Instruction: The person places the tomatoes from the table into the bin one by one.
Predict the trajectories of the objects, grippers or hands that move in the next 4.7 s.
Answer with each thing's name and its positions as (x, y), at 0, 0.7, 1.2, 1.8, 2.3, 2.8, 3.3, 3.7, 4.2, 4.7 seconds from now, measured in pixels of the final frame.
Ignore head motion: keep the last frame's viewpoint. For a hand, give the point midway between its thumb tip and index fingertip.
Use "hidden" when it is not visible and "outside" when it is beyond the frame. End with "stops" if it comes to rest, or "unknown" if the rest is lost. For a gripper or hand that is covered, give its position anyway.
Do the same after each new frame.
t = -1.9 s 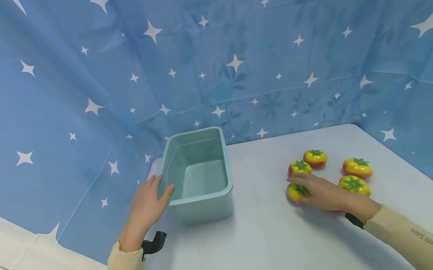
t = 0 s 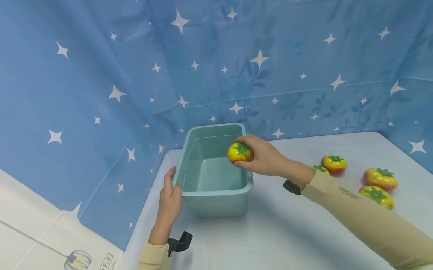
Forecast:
yellow-red toy tomato: (240, 153) (227, 177) stops
yellow-red toy tomato: (320, 172) (320, 172) (320, 172) (320, 172) (312, 175) (314, 165) (299, 158) (288, 153) (265, 150) (238, 156)
right hand: (238, 155) (223, 175) (266, 158) (316, 165) (313, 175) (314, 166) (300, 157) (287, 152) (264, 148) (237, 155)

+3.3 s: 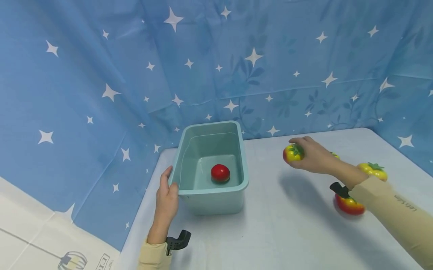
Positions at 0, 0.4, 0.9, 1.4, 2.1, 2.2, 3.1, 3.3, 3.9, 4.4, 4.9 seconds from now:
yellow-red toy tomato: (294, 154) (282, 149) (260, 146) (234, 153) (215, 172) (214, 173) (228, 182) stops
right hand: (294, 154) (282, 149) (259, 144) (233, 152) (213, 173) (212, 174) (233, 159) (247, 152) (297, 151) (338, 166) (354, 185)

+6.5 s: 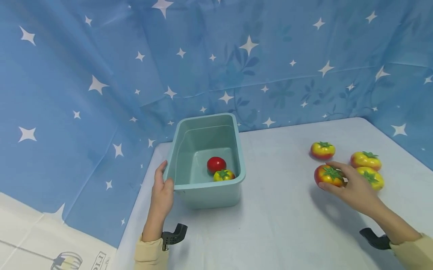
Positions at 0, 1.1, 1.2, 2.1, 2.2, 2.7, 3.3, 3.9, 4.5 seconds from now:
mostly red toy tomato: (329, 176) (266, 144) (262, 142) (226, 149) (220, 154) (211, 166) (194, 184) stops
right hand: (328, 174) (265, 143) (260, 141) (223, 150) (217, 156) (206, 167) (218, 159) (277, 154) (348, 160)

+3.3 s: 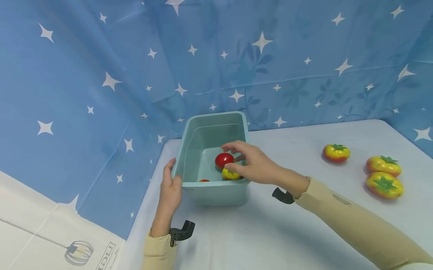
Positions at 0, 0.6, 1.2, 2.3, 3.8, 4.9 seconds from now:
large yellow-red toy tomato: (384, 184) (384, 184) (384, 184) (380, 181) (315, 149) (236, 136)
right hand: (227, 159) (288, 156) (364, 165) (380, 180) (320, 148) (243, 135)

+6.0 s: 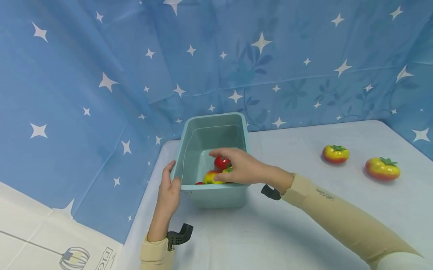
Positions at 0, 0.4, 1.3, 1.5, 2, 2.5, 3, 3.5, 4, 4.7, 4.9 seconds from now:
large yellow-red toy tomato: (382, 169) (382, 169) (382, 169) (382, 169) (382, 169) (382, 169) (382, 166) (385, 165) (368, 153) (332, 139) (321, 139)
right hand: (214, 167) (234, 155) (330, 143) (351, 142) (392, 153) (388, 159) (383, 164) (387, 162) (368, 149) (331, 136) (320, 137)

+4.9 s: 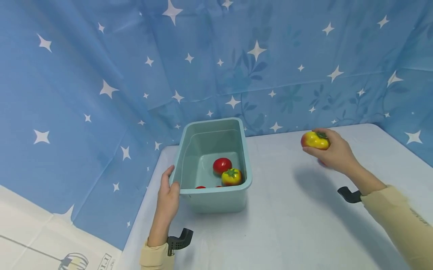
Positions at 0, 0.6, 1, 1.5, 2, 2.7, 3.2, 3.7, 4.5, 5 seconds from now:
large yellow-red toy tomato: (315, 141) (273, 145) (259, 142) (237, 150) (222, 167) (235, 180) stops
right hand: (315, 139) (271, 144) (256, 142) (233, 152) (219, 170) (251, 149) (303, 129) (327, 133) (331, 148) (329, 153)

